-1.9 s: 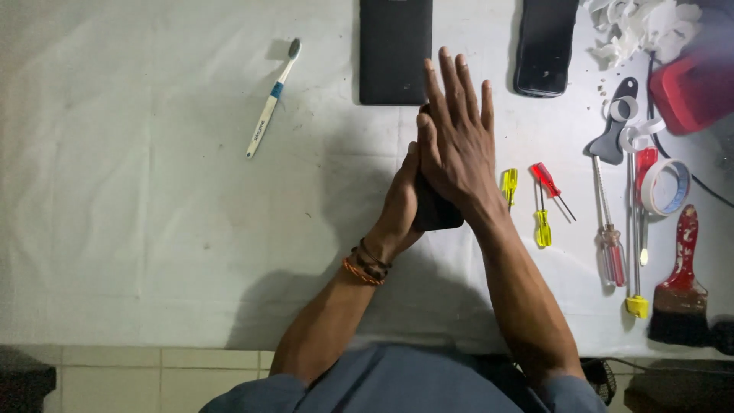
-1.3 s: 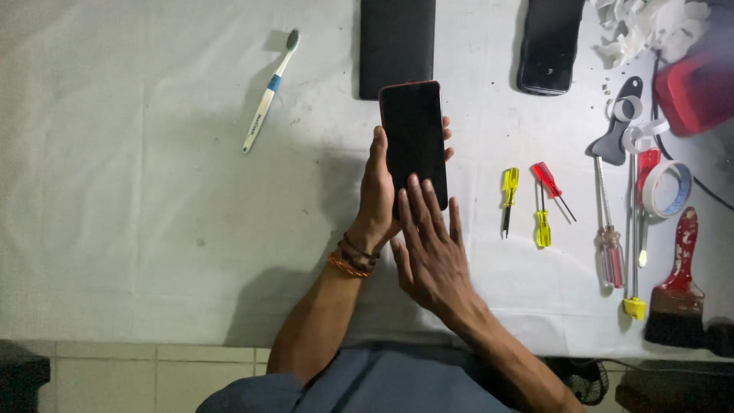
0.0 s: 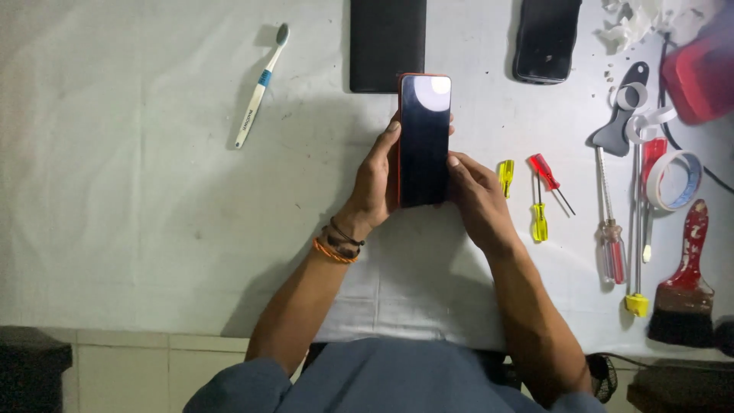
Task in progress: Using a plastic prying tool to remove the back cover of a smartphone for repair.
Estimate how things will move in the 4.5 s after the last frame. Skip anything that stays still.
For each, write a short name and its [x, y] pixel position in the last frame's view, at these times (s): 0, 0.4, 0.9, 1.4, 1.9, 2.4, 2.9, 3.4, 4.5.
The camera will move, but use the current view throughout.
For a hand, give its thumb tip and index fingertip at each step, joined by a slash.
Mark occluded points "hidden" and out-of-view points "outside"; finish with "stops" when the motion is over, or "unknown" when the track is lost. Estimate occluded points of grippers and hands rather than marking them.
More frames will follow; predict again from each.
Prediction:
red smartphone: [423, 140] [424, 138] [408, 146] [419, 129] [416, 173] [420, 185] [413, 169] stops
black plastic prying tool: [619, 117] [619, 117] [619, 117] [619, 117] [619, 117] [624, 113] [651, 124] [620, 216] [489, 252]
left hand: [402, 121]/[430, 101] [394, 124]/[397, 97] [422, 155]/[398, 114] [371, 130]/[394, 109] [405, 158]/[451, 160] [415, 181]/[423, 135] [417, 167]/[421, 125] [421, 168]/[427, 128] [420, 168]/[415, 124]
right hand: [454, 160]/[435, 154] [456, 166]/[442, 153] [431, 188]/[425, 157] [466, 169]/[457, 149] [477, 170]/[462, 160] [589, 140]/[620, 136] [683, 144]/[680, 143] [681, 177]/[670, 180] [487, 242]/[477, 227]

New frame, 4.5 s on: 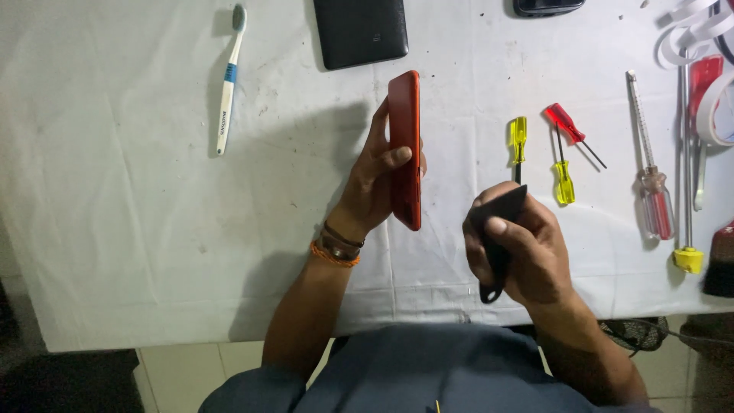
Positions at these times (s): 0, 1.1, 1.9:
black plastic prying tool: [498, 235] [471, 189] [475, 194]
left hand: [410, 150]/[400, 97] [426, 169]/[386, 91] [436, 180]/[382, 90]
right hand: [492, 227]/[480, 211] [450, 187]/[447, 191] [454, 191]/[458, 201]

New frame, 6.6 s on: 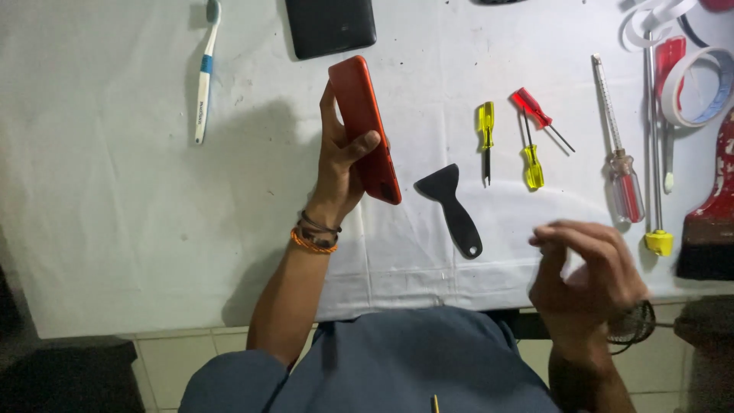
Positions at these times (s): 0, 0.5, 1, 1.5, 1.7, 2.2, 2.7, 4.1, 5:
red smartphone: [365, 128] [362, 133] [356, 136] [360, 138] [359, 138] [364, 142] [368, 144] [370, 132] [360, 140]
black plastic prying tool: [451, 206] [447, 200] [453, 205] [463, 208] [442, 200] [414, 170] [419, 169] [427, 162] [427, 155]
left hand: [381, 137]/[344, 76] [375, 137]/[338, 76] [363, 134]/[345, 76] [365, 134]/[348, 77] [364, 133]/[346, 73] [373, 142]/[353, 79] [386, 153]/[358, 81] [373, 137]/[340, 72] [361, 143]/[332, 81]
right hand: [558, 249]/[551, 244] [450, 215]/[468, 193] [455, 228]/[473, 196] [453, 230]/[455, 210] [435, 210]/[425, 202] [405, 178]/[401, 184] [411, 182]/[410, 192] [422, 165]/[416, 167] [411, 153]/[409, 168]

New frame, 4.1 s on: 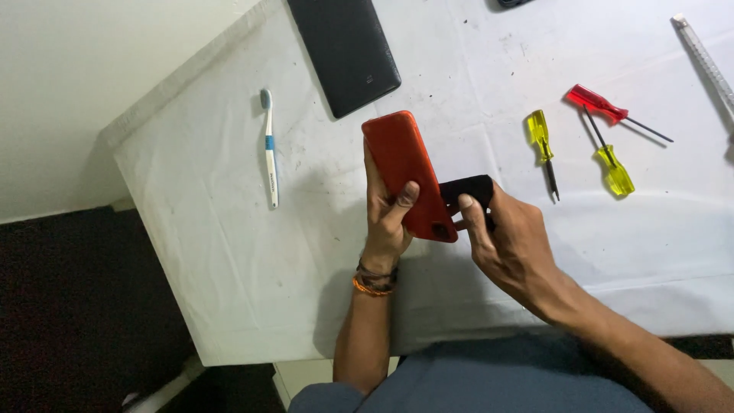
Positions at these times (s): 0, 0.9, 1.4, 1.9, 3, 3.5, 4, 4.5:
red smartphone: [409, 177] [404, 183] [408, 184] [405, 189] [389, 210] [404, 215] [446, 222] [407, 211]
black plastic prying tool: [473, 195] [467, 194] [468, 187] [463, 192] [434, 220] [444, 200] [475, 161] [454, 210]
left hand: [412, 182]/[371, 128] [404, 187]/[367, 135] [410, 189]/[372, 131] [407, 193]/[371, 138] [379, 203]/[389, 186] [394, 198]/[398, 190] [453, 215]/[443, 196] [390, 191]/[408, 207]
right hand: [468, 198]/[465, 200] [449, 195]/[453, 207] [449, 191]/[455, 205] [450, 193]/[451, 208] [423, 215]/[422, 218] [435, 198]/[435, 208] [468, 165]/[475, 180] [450, 213]/[440, 214]

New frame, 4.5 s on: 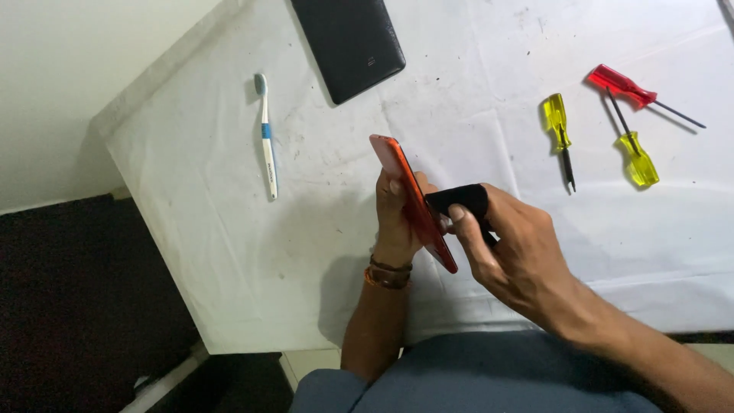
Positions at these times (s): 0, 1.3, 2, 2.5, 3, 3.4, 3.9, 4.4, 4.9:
red smartphone: [413, 202] [417, 208] [409, 203] [423, 208] [411, 198] [402, 189] [402, 193] [410, 196] [399, 197]
black plastic prying tool: [464, 203] [469, 195] [463, 217] [471, 172] [508, 172] [477, 236] [474, 238] [471, 219] [458, 226]
left hand: [394, 182]/[414, 198] [403, 193]/[430, 190] [395, 186]/[411, 191] [420, 198]/[433, 170] [395, 175]/[422, 187] [393, 175]/[409, 189] [395, 179]/[408, 187] [408, 187]/[415, 187] [400, 189]/[395, 182]
right hand: [460, 207]/[449, 207] [465, 199]/[454, 199] [456, 220]/[442, 212] [464, 177]/[459, 177] [493, 176]/[475, 173] [465, 245]/[457, 245] [465, 247]/[462, 251] [463, 225]/[461, 229] [453, 227]/[448, 225]

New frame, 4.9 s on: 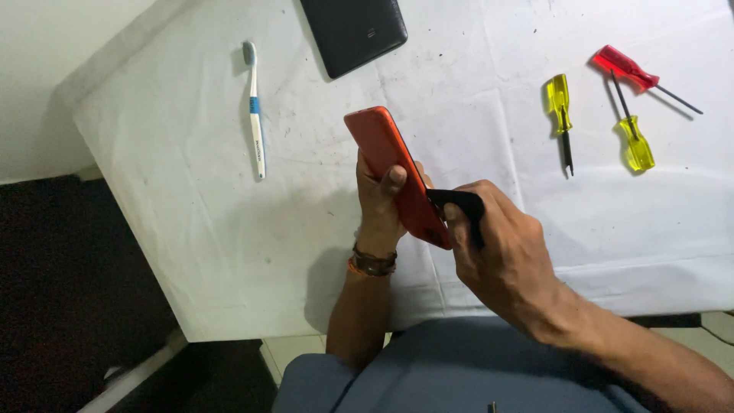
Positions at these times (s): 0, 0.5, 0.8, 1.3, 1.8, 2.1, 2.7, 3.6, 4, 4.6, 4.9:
red smartphone: [399, 177] [397, 187] [398, 189] [389, 187] [397, 190] [427, 197] [412, 189] [438, 217] [421, 192] [406, 191] [407, 194]
black plastic prying tool: [462, 206] [457, 215] [461, 218] [461, 216] [462, 205] [495, 168] [497, 185] [519, 240] [503, 219] [464, 209] [462, 210]
left hand: [403, 168]/[395, 161] [388, 179]/[402, 174] [389, 180]/[401, 172] [387, 179]/[385, 161] [406, 189]/[389, 166] [441, 201]/[433, 161] [457, 205]/[383, 131] [473, 239]/[461, 181] [450, 213]/[427, 162] [418, 205]/[389, 145] [431, 210]/[404, 152]
right hand: [457, 207]/[451, 205] [456, 217]/[451, 220] [459, 219]/[450, 221] [450, 215]/[445, 223] [450, 207]/[451, 221] [477, 177]/[474, 178] [487, 190]/[468, 183] [510, 238]/[482, 222] [496, 219]/[471, 209] [462, 211]/[442, 198] [463, 209]/[444, 196]

